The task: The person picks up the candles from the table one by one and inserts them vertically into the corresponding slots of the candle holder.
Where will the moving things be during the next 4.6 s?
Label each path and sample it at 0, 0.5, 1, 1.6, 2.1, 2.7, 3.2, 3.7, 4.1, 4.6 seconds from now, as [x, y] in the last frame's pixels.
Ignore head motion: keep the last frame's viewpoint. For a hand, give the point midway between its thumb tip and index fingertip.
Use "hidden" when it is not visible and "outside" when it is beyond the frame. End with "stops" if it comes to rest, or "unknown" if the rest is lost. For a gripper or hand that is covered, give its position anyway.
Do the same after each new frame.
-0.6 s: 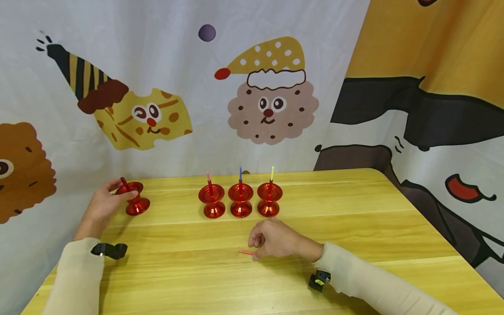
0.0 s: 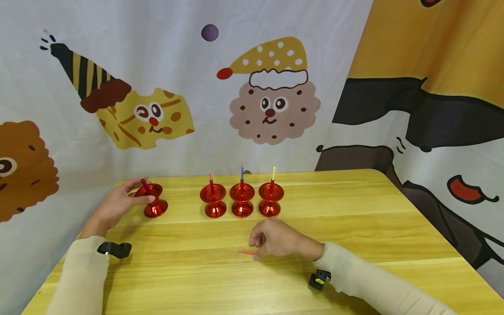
red metal candle holder: [152, 199] [164, 199] [171, 201] [178, 202] [182, 202] stops
thin red candle: [247, 253] [249, 250] [249, 253] [246, 248] [227, 228] [196, 199] [182, 183] [178, 175] stops
left hand: [150, 188] [161, 190] [169, 192] [175, 194] [182, 195] [184, 194] stops
right hand: [255, 255] [255, 256] [257, 255] [254, 250] [232, 233] [200, 209] [182, 191] [177, 179] stops

